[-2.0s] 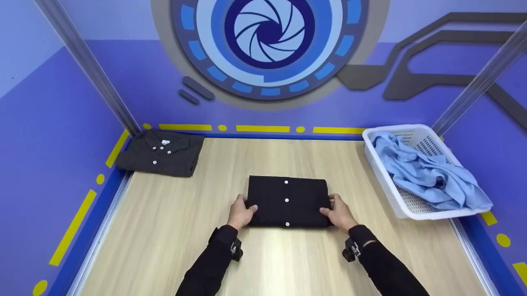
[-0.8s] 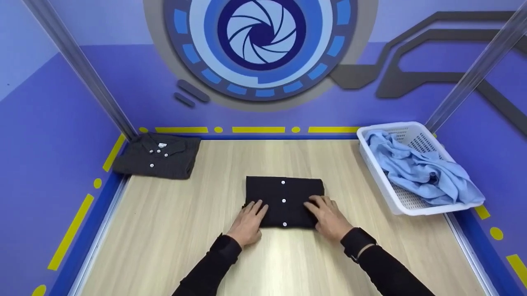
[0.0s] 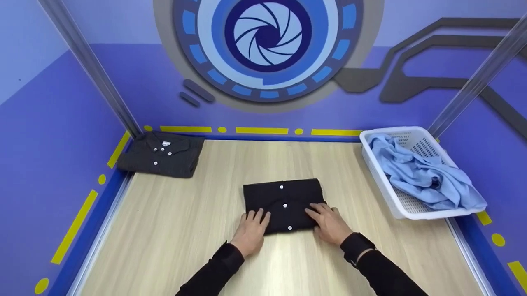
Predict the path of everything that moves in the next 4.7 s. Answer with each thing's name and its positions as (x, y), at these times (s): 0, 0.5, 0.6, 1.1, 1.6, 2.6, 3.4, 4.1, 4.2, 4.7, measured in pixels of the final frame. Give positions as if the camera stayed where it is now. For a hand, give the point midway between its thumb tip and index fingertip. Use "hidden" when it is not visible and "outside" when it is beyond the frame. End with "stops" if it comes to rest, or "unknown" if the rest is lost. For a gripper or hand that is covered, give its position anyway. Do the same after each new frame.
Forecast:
folded black button-up shirt: (285, 206) (281, 213) (282, 217) (285, 226) (286, 228) (287, 224) (290, 217) stops
left hand: (269, 225) (281, 244) (283, 248) (294, 255) (286, 215) (281, 214) (277, 218) (283, 236) (283, 238) (283, 249)
right hand: (314, 220) (320, 215) (321, 213) (322, 205) (302, 231) (298, 258) (315, 240) (319, 224) stops

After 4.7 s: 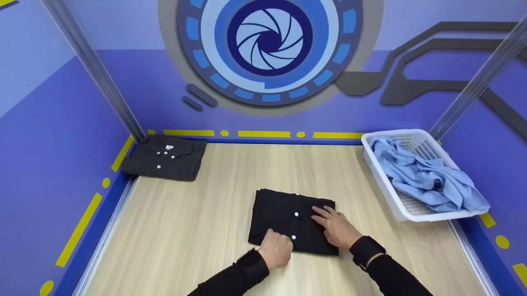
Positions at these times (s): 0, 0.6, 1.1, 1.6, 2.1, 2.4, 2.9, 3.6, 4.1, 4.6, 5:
folded black button-up shirt: (295, 220) (296, 221) (296, 222) (296, 224) (295, 224) (295, 224) (296, 224) (296, 231) (295, 232) (294, 223) (292, 209)
left hand: (286, 252) (276, 213) (276, 221) (275, 226) (275, 225) (271, 214) (268, 206) (270, 216) (269, 215) (267, 206) (266, 193)
right hand: (322, 224) (329, 220) (328, 219) (325, 220) (326, 220) (326, 214) (324, 210) (321, 217) (324, 217) (325, 207) (326, 195)

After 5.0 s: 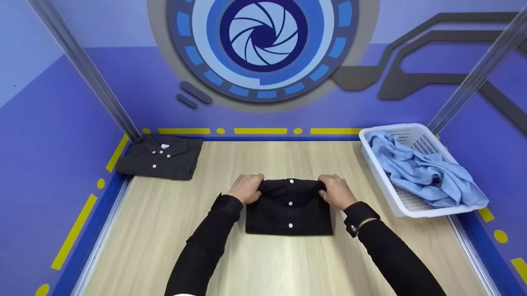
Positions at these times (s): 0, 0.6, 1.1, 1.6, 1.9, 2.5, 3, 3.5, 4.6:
folded black button-up shirt: (290, 206) (291, 180) (292, 192) (288, 206) (287, 214) (288, 220) stops
left hand: (263, 191) (264, 175) (265, 191) (264, 218) (262, 229) (263, 242) (270, 238) (268, 241) (258, 232)
right hand: (323, 192) (325, 178) (325, 196) (326, 222) (325, 234) (322, 248) (317, 248) (317, 248) (321, 230)

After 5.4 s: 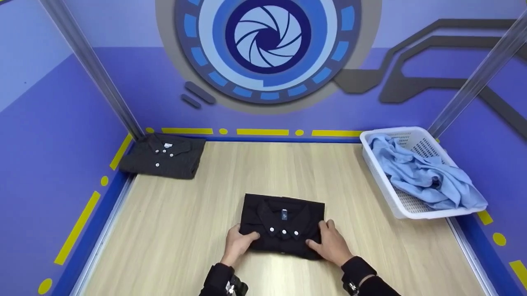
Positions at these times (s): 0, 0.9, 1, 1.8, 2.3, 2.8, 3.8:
folded black button-up shirt: (282, 225) (274, 219) (273, 219) (262, 218) (249, 217) (232, 209) (176, 155)
left hand: (257, 234) (259, 232) (261, 232) (254, 227) (239, 225) (224, 215) (167, 160)
right hand: (315, 236) (304, 231) (303, 230) (295, 233) (299, 234) (305, 230) (311, 220)

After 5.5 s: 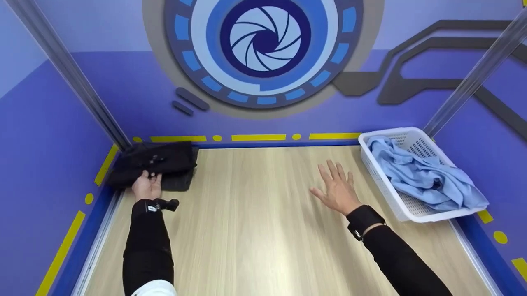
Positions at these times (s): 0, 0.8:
left hand: (148, 174) (165, 159)

